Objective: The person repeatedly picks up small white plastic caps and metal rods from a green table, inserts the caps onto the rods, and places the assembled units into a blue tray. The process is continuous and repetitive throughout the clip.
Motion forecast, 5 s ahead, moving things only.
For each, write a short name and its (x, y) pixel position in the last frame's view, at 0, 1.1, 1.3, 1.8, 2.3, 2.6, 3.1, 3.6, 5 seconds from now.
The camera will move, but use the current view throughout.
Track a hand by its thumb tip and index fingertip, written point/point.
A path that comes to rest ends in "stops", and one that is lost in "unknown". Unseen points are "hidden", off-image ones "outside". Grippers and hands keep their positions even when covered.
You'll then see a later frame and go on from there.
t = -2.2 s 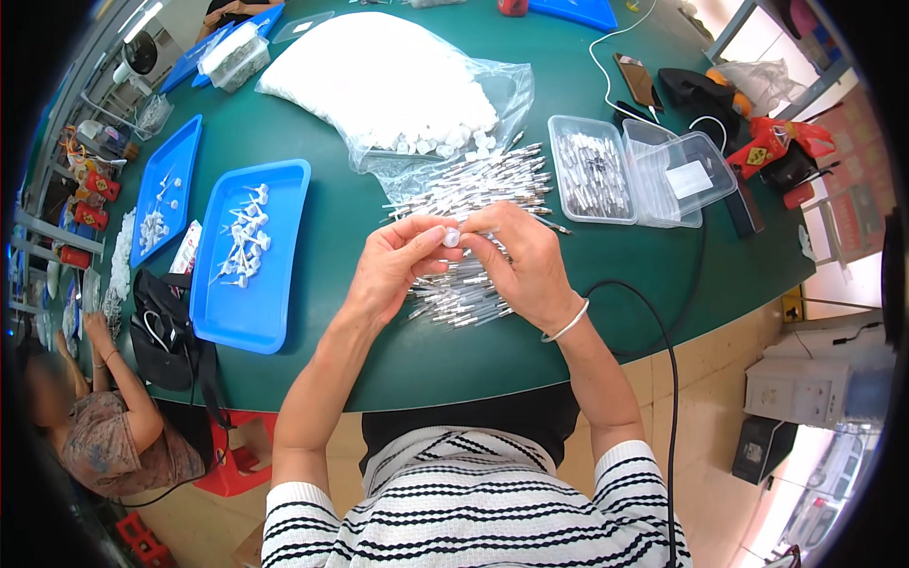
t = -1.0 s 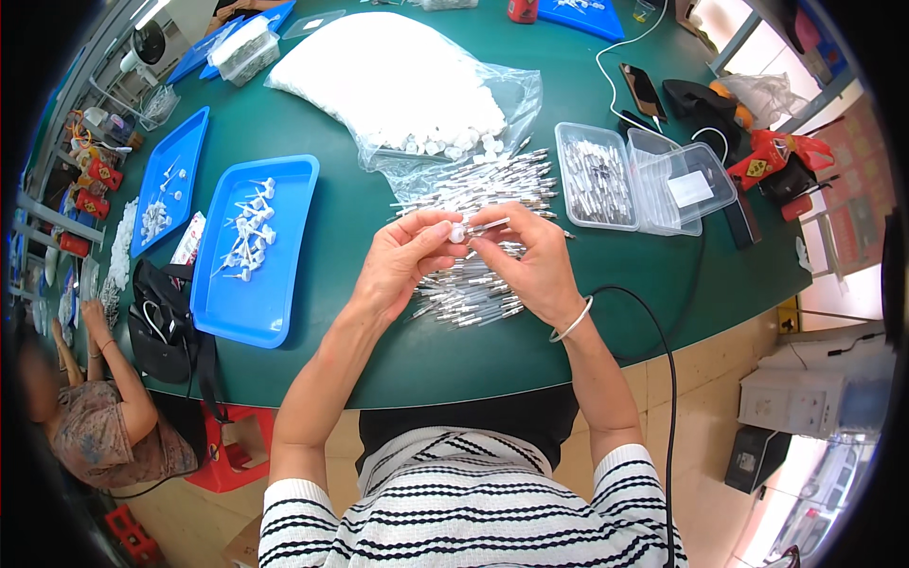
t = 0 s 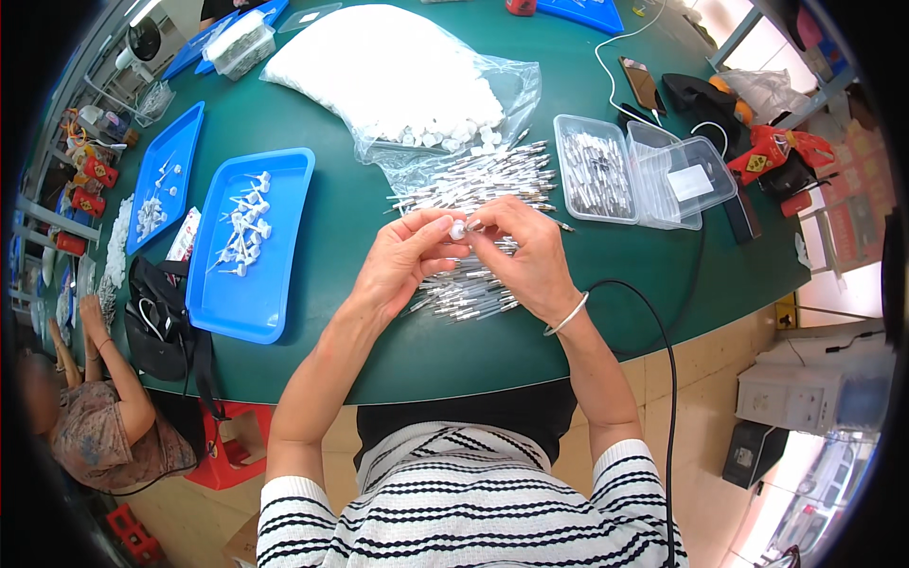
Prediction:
thin white-sleeved metal rod: (476, 224) (471, 224) (474, 226) (475, 224) (484, 222) (488, 223) (504, 244) (496, 237) (482, 239)
left hand: (445, 218)/(459, 218) (455, 235)/(462, 227) (454, 234)/(463, 230) (453, 233)/(466, 229) (455, 234)/(468, 230) (458, 238)/(469, 234) (452, 229)/(460, 217) (459, 239)/(462, 215) (452, 235)/(457, 220)
right hand: (475, 233)/(474, 226) (483, 233)/(486, 233) (478, 240)/(485, 237) (476, 239)/(477, 231) (475, 240)/(476, 229) (474, 242)/(476, 231) (508, 211)/(497, 202) (481, 238)/(483, 238) (479, 245)/(489, 244)

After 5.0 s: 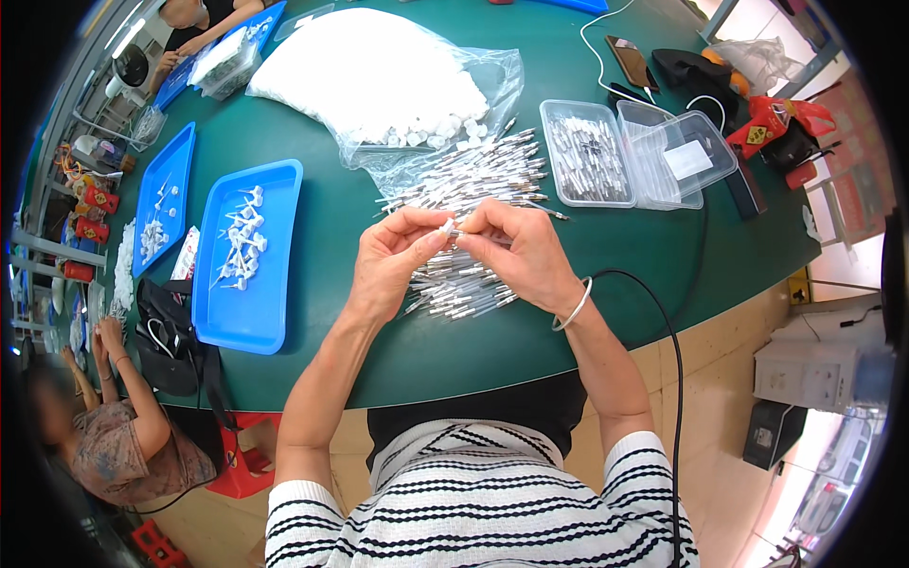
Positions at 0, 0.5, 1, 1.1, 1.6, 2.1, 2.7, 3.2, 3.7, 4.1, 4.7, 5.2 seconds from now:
thin white-sleeved metal rod: (469, 236) (471, 237) (479, 242) (479, 244) (487, 221) (482, 229) (477, 230) (469, 235) stops
left hand: (439, 234)/(443, 218) (447, 246)/(445, 222) (451, 254)/(449, 228) (451, 257)/(451, 231) (446, 236)/(436, 211) (434, 229)/(432, 229) (433, 225)/(433, 231) (428, 228)/(429, 236) (426, 228)/(432, 231) (420, 218)/(429, 230) (433, 238)/(432, 239) (424, 225)/(427, 231)
right hand: (466, 242)/(476, 241) (459, 240)/(462, 237) (469, 242)/(458, 238) (469, 243)/(457, 241) (467, 230)/(466, 214) (461, 238)/(463, 224) (458, 239)/(462, 228) (455, 243)/(456, 230) (453, 244)/(450, 235) (458, 239)/(456, 229) (454, 246)/(452, 237) (456, 249)/(454, 239)

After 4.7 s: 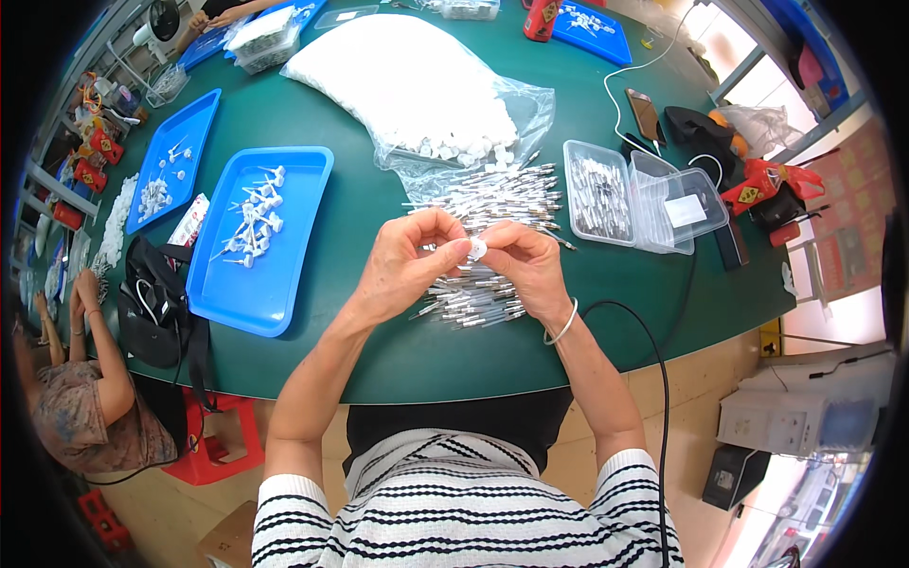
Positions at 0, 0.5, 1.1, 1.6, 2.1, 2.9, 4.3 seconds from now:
small white plastic cap: (476, 248) (475, 253) (477, 240) (479, 250) (485, 244) (259, 209) hidden
left hand: (469, 245)/(465, 247) (462, 232)/(462, 238) (468, 236)/(464, 239) (468, 237)/(465, 247) (473, 237)/(474, 246) (263, 201)/(248, 197) (495, 339)/(507, 335)
right hand: (482, 257)/(481, 248) (483, 260)/(483, 250) (485, 252)/(485, 242) (483, 261)/(482, 250) (487, 254)/(486, 246) (554, 196)/(539, 173) (572, 90)/(565, 70)

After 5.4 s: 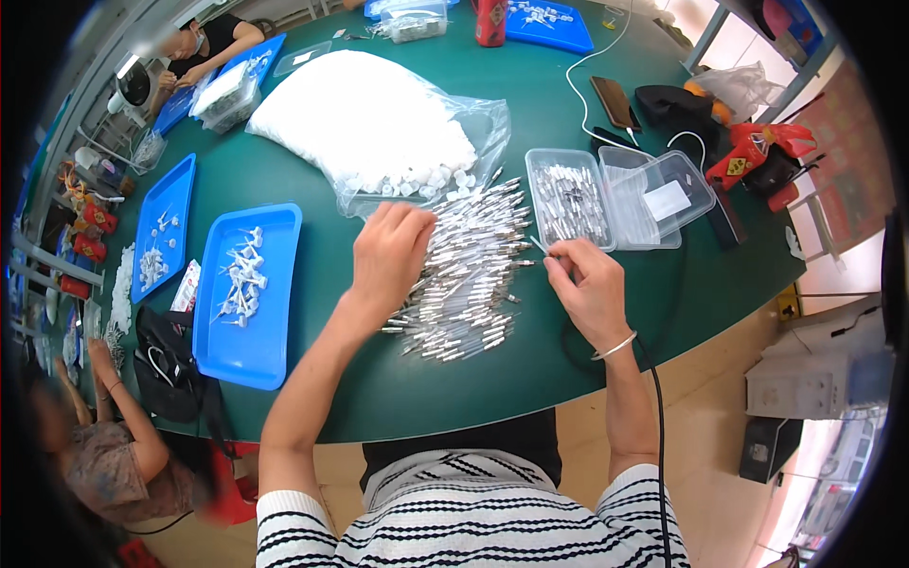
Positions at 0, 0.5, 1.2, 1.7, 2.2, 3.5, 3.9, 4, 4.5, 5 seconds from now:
small white plastic cap: hidden (435, 208) (400, 287) (414, 277) (431, 273) (427, 273) (423, 281) (422, 283) (408, 279) (415, 272)
thin white-sleeved metal rod: (544, 250) (541, 237) (471, 228) (469, 246) (469, 248) (459, 262) (454, 271) (454, 273) (463, 273) (455, 266)
left hand: (431, 230)/(431, 224) (435, 213)/(430, 217) (391, 288)/(403, 272) (402, 277)/(413, 261) (434, 278)/(432, 260) (419, 274)/(420, 271) (414, 271)/(416, 271) (414, 271)/(415, 270) (397, 267)/(404, 266) (398, 273)/(410, 256)
right hand: (554, 262)/(557, 255) (518, 245)/(520, 242) (464, 231)/(453, 225) (456, 257)/(446, 248) (464, 256)/(455, 245) (449, 269)/(444, 257) (443, 280)/(439, 264) (441, 282)/(437, 265) (445, 283)/(443, 269) (444, 273)/(440, 263)

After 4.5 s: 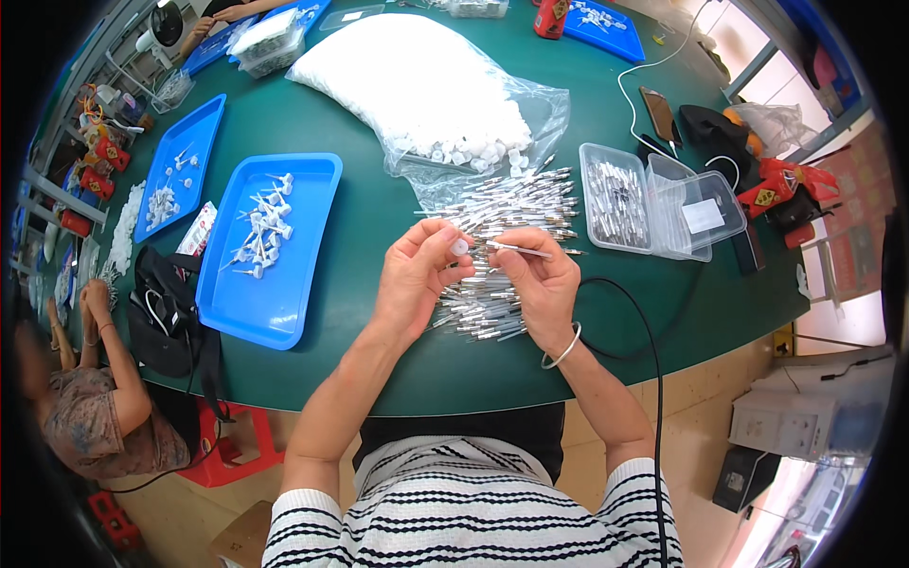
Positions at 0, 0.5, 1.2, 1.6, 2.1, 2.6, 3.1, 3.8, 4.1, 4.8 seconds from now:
left hand: (451, 233)/(457, 234) (449, 240)/(462, 224) (460, 247)/(473, 233) (460, 247)/(475, 235) stops

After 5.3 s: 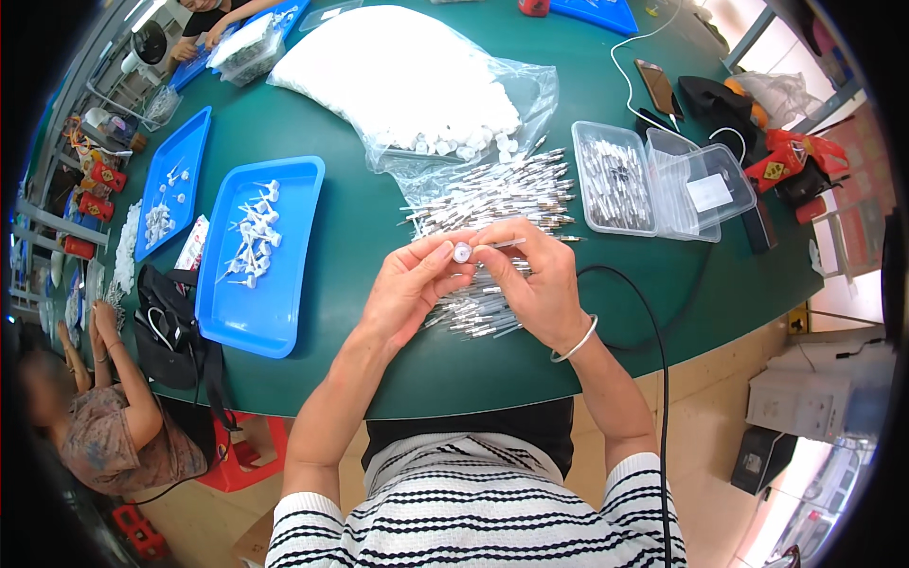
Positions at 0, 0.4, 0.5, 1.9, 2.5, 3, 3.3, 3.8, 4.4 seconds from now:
thin white-sleeved metal rod: (498, 246) (496, 246) (496, 246) (502, 234) (521, 235) (510, 240) (509, 241) (505, 244) (503, 248)
right hand: (480, 251)/(481, 242) (482, 251)/(481, 244) (482, 252)/(481, 244) (493, 237)/(487, 235) (498, 240)/(499, 234) (485, 247)/(495, 241) (483, 248)/(495, 242) stops

